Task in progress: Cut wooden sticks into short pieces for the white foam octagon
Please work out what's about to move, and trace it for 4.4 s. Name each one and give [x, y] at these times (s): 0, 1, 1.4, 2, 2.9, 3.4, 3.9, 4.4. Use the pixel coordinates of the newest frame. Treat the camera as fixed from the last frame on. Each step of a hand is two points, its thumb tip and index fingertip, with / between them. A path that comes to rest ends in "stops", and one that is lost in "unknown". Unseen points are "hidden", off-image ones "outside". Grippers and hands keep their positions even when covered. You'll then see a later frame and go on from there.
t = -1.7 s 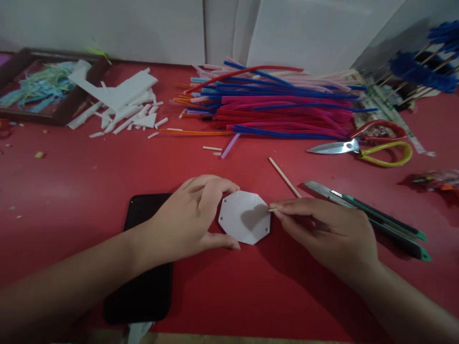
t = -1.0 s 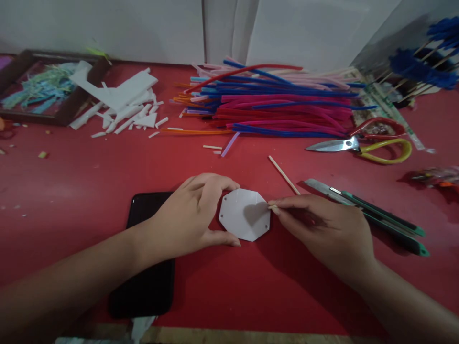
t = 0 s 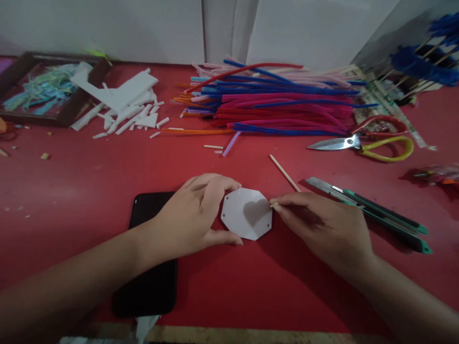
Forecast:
right hand: [280, 205]/[273, 203] [280, 205]/[273, 203] [279, 205]/[270, 206] [279, 205]/[269, 203] [275, 205]/[268, 208] stops

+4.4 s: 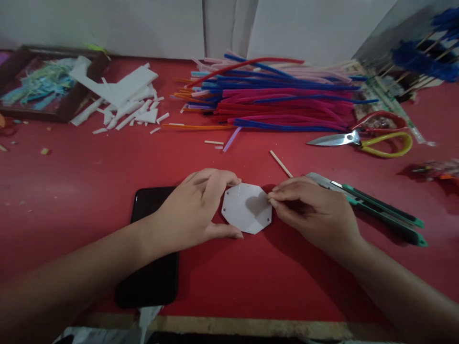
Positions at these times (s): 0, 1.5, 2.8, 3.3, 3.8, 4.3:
white foam octagon: [247, 208] [247, 209] [247, 209] [246, 209] [242, 201] [246, 197]
short wooden stick: [272, 198] [271, 201] [272, 201] [273, 200] [265, 218] [276, 200]
left hand: [239, 238]/[239, 185] [240, 239]/[240, 186] [239, 238]/[238, 186] [240, 234]/[240, 185] [244, 238]/[235, 185] [228, 213]/[246, 189]
right hand: [274, 198]/[268, 202] [273, 200]/[267, 204] [279, 198]/[266, 202] [276, 198]/[268, 199] [265, 219]/[258, 219] [280, 201]/[270, 200]

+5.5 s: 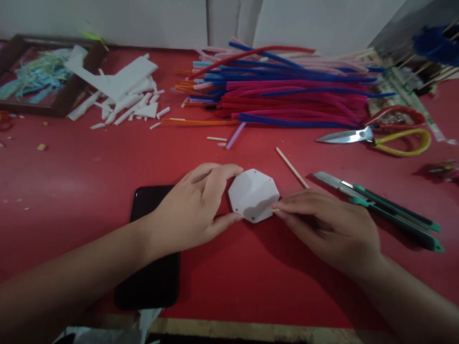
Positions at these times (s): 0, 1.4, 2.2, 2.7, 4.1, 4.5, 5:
left hand: [241, 214]/[240, 175] [242, 213]/[245, 174] [236, 207]/[240, 173] stops

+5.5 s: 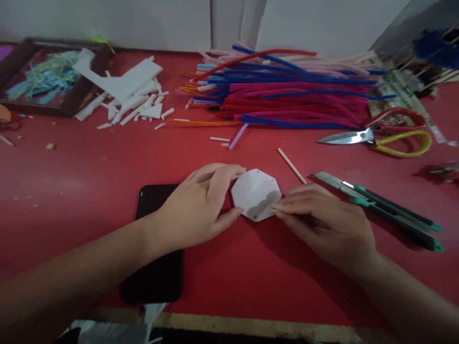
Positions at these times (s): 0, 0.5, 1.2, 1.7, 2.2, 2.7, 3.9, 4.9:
white foam octagon: [256, 195] [256, 195] [257, 196] [256, 196] [256, 195] [256, 196] [249, 187] [255, 212]
short wooden stick: [278, 210] [277, 210] [276, 211] [278, 210] [277, 211] [276, 210] [284, 201] [286, 197]
left hand: [238, 207]/[242, 173] [239, 207]/[244, 173] [238, 207]/[242, 173] [239, 207]/[245, 173] [239, 207]/[246, 174] [245, 224]/[262, 209] [242, 211]/[234, 188] [257, 248]/[250, 182]
right hand: [279, 210]/[274, 213] [279, 211]/[272, 214] [280, 211]/[268, 215] [279, 211]/[264, 208] [282, 208]/[269, 212] [274, 210]/[267, 209] [288, 201]/[278, 199] [292, 194]/[286, 190]

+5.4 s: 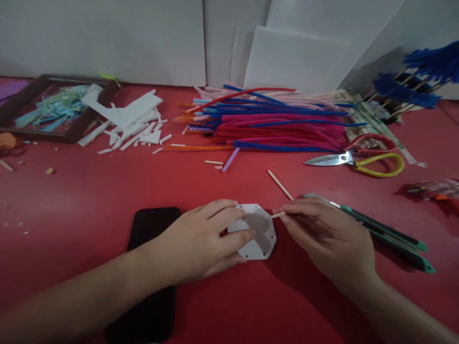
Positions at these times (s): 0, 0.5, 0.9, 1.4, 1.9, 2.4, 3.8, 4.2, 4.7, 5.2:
right hand: [284, 213]/[279, 211] [282, 216]/[275, 217] [280, 217]/[271, 218] [278, 218]/[271, 220] [281, 216]/[276, 217] [280, 218]/[273, 219] [290, 219]/[274, 222] [288, 213]/[270, 217] [293, 219]/[271, 225] unknown

